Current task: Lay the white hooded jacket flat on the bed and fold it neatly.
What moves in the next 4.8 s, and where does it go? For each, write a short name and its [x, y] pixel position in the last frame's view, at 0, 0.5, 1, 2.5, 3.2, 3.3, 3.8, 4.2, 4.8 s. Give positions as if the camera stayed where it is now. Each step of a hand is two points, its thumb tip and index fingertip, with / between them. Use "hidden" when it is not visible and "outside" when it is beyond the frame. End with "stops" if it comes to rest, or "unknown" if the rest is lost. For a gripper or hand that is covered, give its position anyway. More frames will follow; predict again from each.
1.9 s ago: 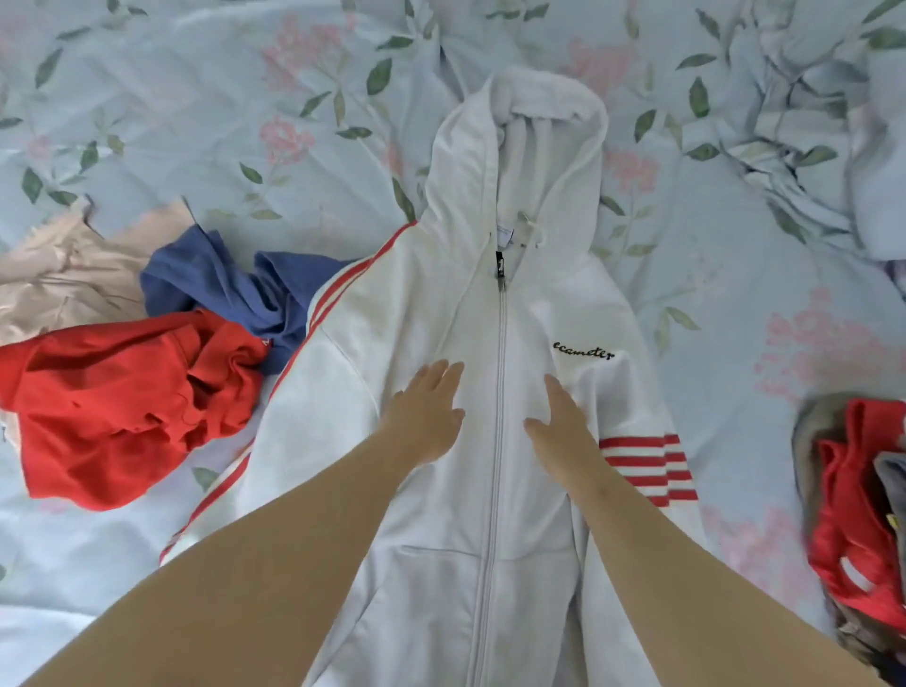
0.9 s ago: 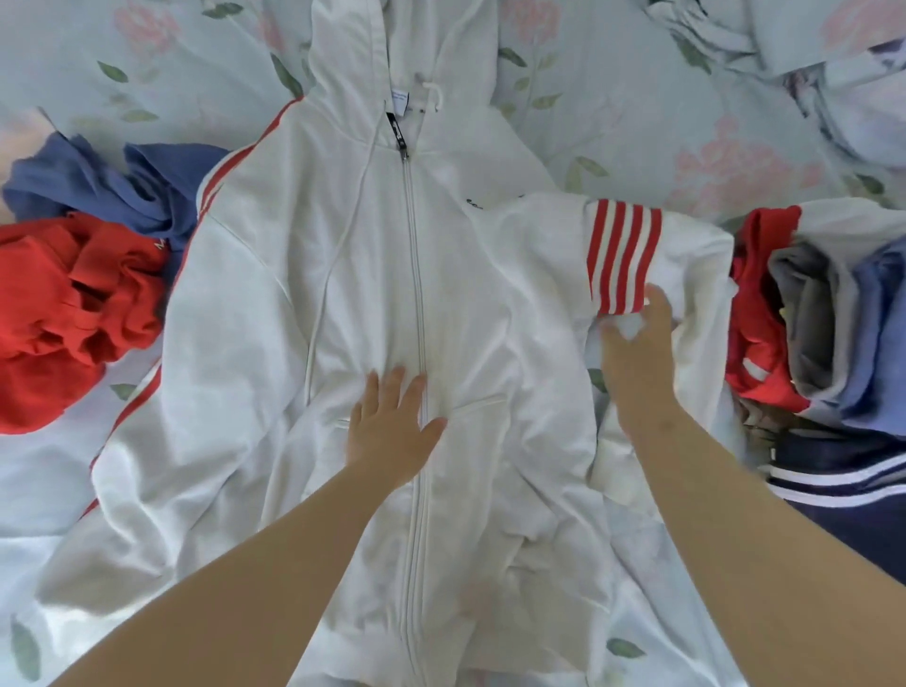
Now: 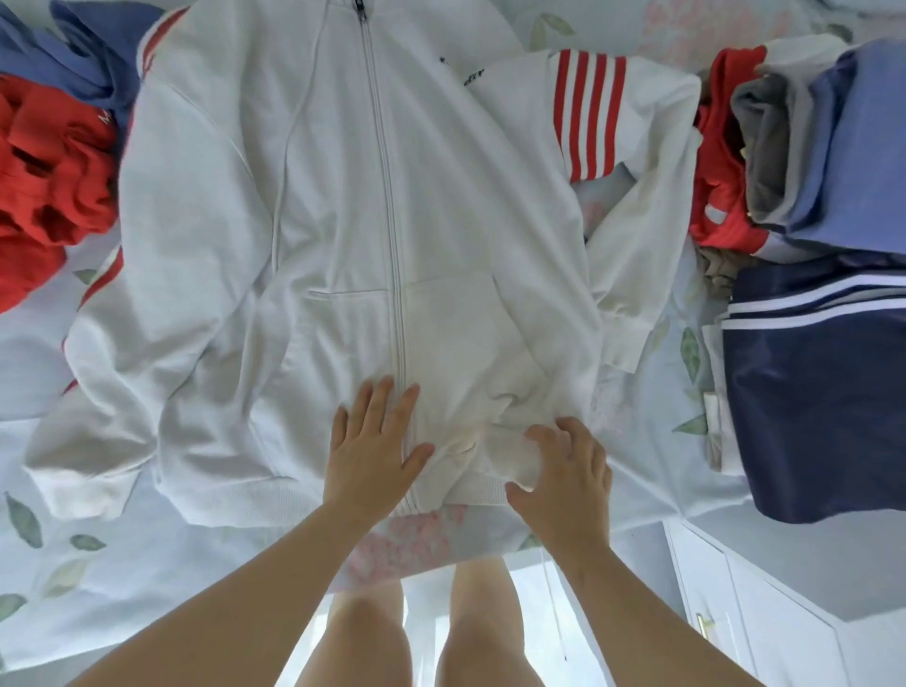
white hooded jacket with red stripes: [391, 198] [389, 201] [390, 207] [289, 226] [348, 195] [342, 196] [367, 191] [379, 190] [383, 189]
left hand: [430, 440]/[408, 375] [434, 455]/[418, 391] [445, 467]/[430, 399] [172, 437]/[153, 428] [244, 445]/[234, 423] [218, 417]/[206, 411] [144, 351]/[175, 353] [247, 386]/[238, 384] [291, 380]/[273, 386]
right hand: [509, 497]/[523, 439] [575, 503]/[580, 468] [596, 501]/[586, 488] [340, 554]/[341, 438] [378, 469]/[396, 405] [385, 465]/[404, 399] [388, 476]/[406, 401] [459, 434]/[486, 395] [507, 421]/[578, 400]

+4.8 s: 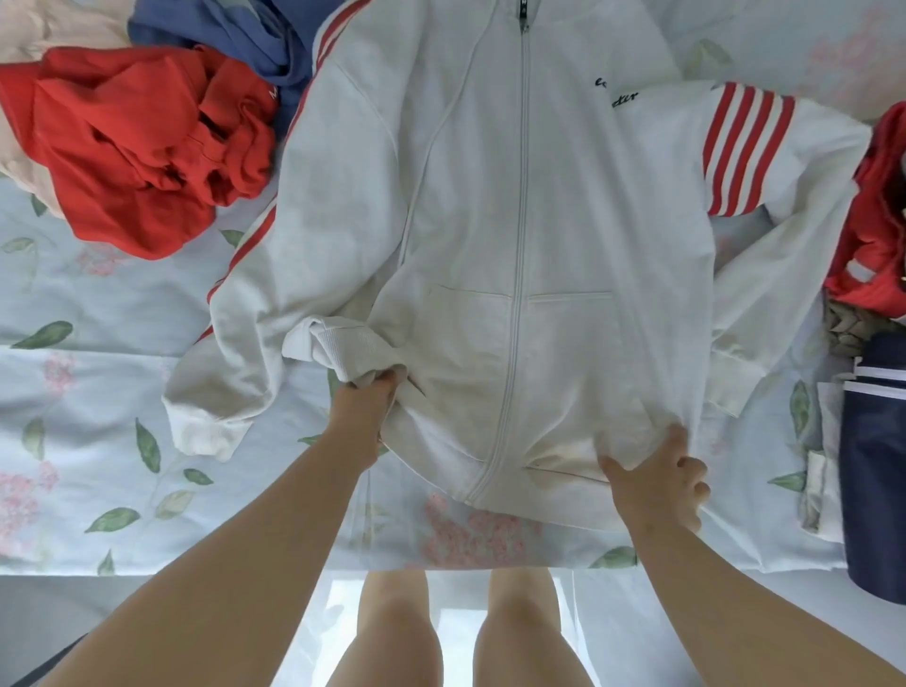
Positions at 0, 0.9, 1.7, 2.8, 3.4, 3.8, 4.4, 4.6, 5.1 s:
white hooded jacket with red stripes: [521, 198] [528, 210] [518, 222] [393, 214] [227, 139] [474, 166] [515, 220] [518, 229] [510, 206]
left hand: [402, 365]/[382, 368] [376, 378]/[374, 396] [289, 435]/[295, 449] outside unknown
right hand: [599, 442]/[674, 434] [676, 500]/[686, 496] [531, 460]/[546, 416] [353, 395]/[379, 346] [370, 302]/[407, 254] [597, 300]/[618, 277] [554, 185]/[559, 151] [540, 167]/[548, 146] [534, 118]/[544, 81]

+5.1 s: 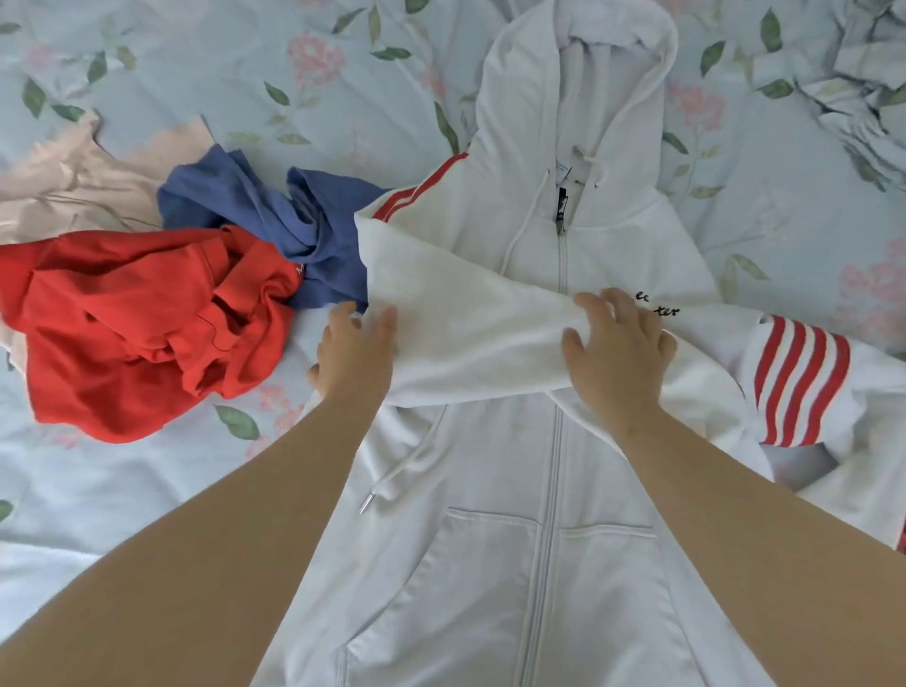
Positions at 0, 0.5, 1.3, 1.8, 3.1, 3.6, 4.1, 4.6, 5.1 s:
white hooded jacket with red stripes: [545, 418] [551, 418] [554, 426] [542, 427] [563, 427] [562, 428] [566, 419] [586, 417] [591, 425]
left hand: [386, 306]/[354, 305] [377, 267]/[328, 212] [597, 384]/[591, 327] [624, 416]/[621, 373] [435, 350]/[416, 356] [723, 339]/[724, 304] [743, 379]/[754, 333] [743, 251]/[681, 288] [740, 304]/[728, 281]
right hand: [575, 329]/[586, 292] [658, 381]/[689, 343] [787, 403]/[783, 424] [851, 466]/[832, 467] [751, 411]/[763, 409] [751, 429]/[780, 413] [750, 406]/[744, 431] [754, 441]/[766, 449] [799, 441]/[806, 458]

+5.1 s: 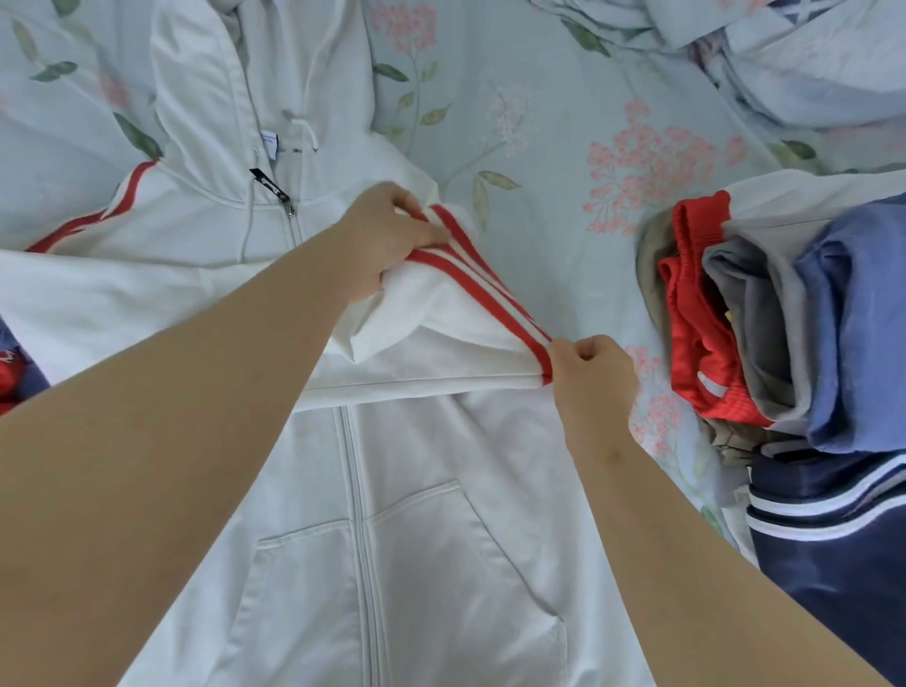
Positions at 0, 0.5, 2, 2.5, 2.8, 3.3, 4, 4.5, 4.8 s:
white hooded jacket with red stripes: [344, 411] [342, 417] [317, 417] [340, 384] [332, 366] [291, 326] [344, 359] [334, 384] [341, 387]
left hand: [453, 231]/[429, 212] [313, 319]/[329, 304] [88, 355]/[33, 309] [262, 256]/[236, 211] [263, 264]/[247, 229] [262, 266]/[243, 228] [263, 264]/[241, 224] [148, 210]/[185, 211] [226, 122]/[239, 155]
right hand: [561, 345]/[564, 360] [426, 347]/[430, 299] [334, 356]/[332, 302] [312, 252]/[328, 231] [303, 146]/[327, 136] [281, 178]/[292, 208] [319, 43]/[300, 3] [375, 246]/[353, 235] [265, 220]/[301, 165]

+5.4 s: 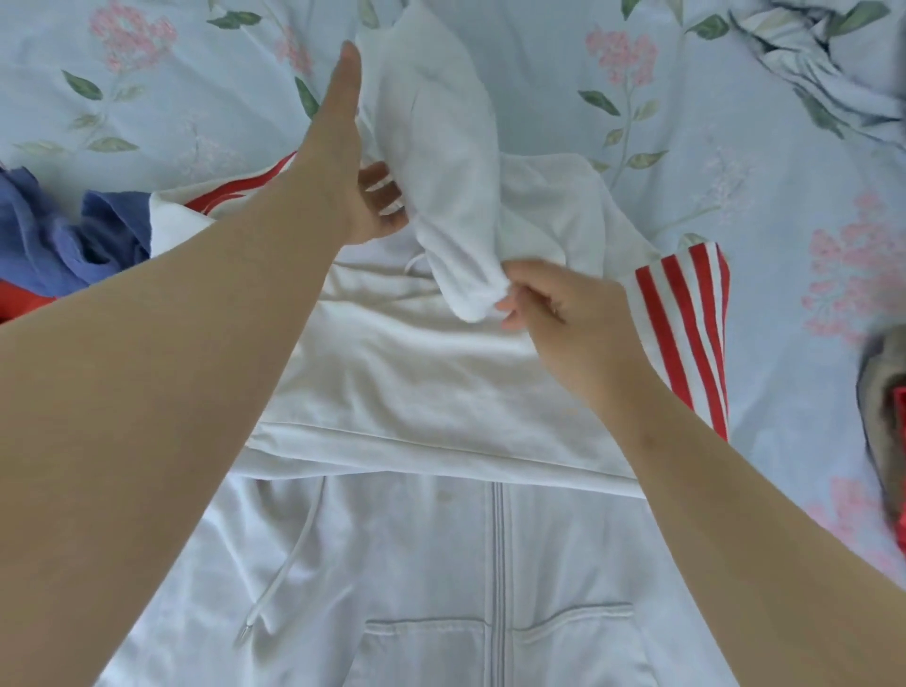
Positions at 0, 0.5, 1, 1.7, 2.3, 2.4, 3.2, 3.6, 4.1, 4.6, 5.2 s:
white hooded jacket with red stripes: [488, 460] [494, 498] [490, 537] [472, 561] [464, 582] [461, 576] [459, 608] [453, 635] [463, 567] [468, 396] [468, 367]
left hand: [373, 50]/[396, 130] [360, 317]/[357, 254] [387, 388]/[372, 344] [347, 536]/[346, 517] outside outside outside outside [201, 635]/[235, 602] [397, 350]/[317, 188] [351, 468]/[399, 396]
right hand: [516, 281]/[487, 280] [653, 265]/[655, 234] [631, 376]/[652, 329] [578, 556]/[575, 553] outside outside outside outside [766, 639]/[718, 609] [597, 322]/[674, 179] [544, 478]/[489, 417]

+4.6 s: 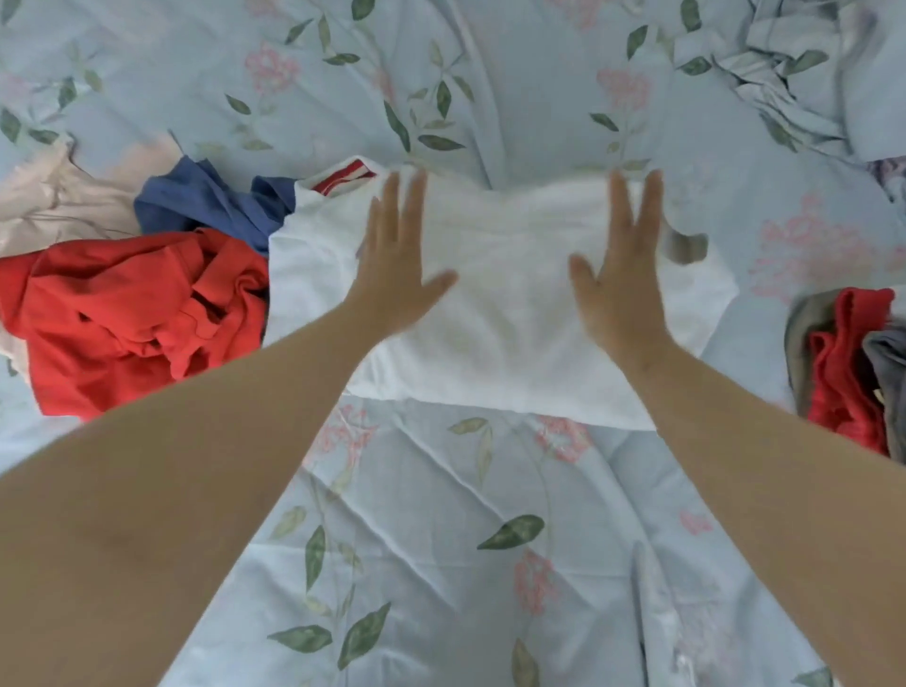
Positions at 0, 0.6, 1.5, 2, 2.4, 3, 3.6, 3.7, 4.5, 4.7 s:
white hooded jacket with red stripes: [495, 297] [496, 298] [502, 539] [491, 526] [490, 522] [480, 507] [480, 514] [484, 518] [655, 419] [588, 462]
left hand: [454, 270]/[418, 171] [414, 361]/[448, 317] [376, 521]/[345, 440] [365, 419]/[354, 367] [398, 388]/[393, 384] [485, 450]/[489, 363] [493, 438]/[484, 402] [489, 440]/[477, 413] [409, 307]/[415, 274] [346, 490]/[348, 444]
right hand: [574, 253]/[616, 169] [543, 374]/[508, 334] [577, 520]/[564, 453] [615, 409]/[613, 355] [598, 395]/[604, 398] [575, 562]/[614, 556] [513, 588]/[533, 594] [533, 584]/[551, 591] outside [776, 557]/[804, 524]

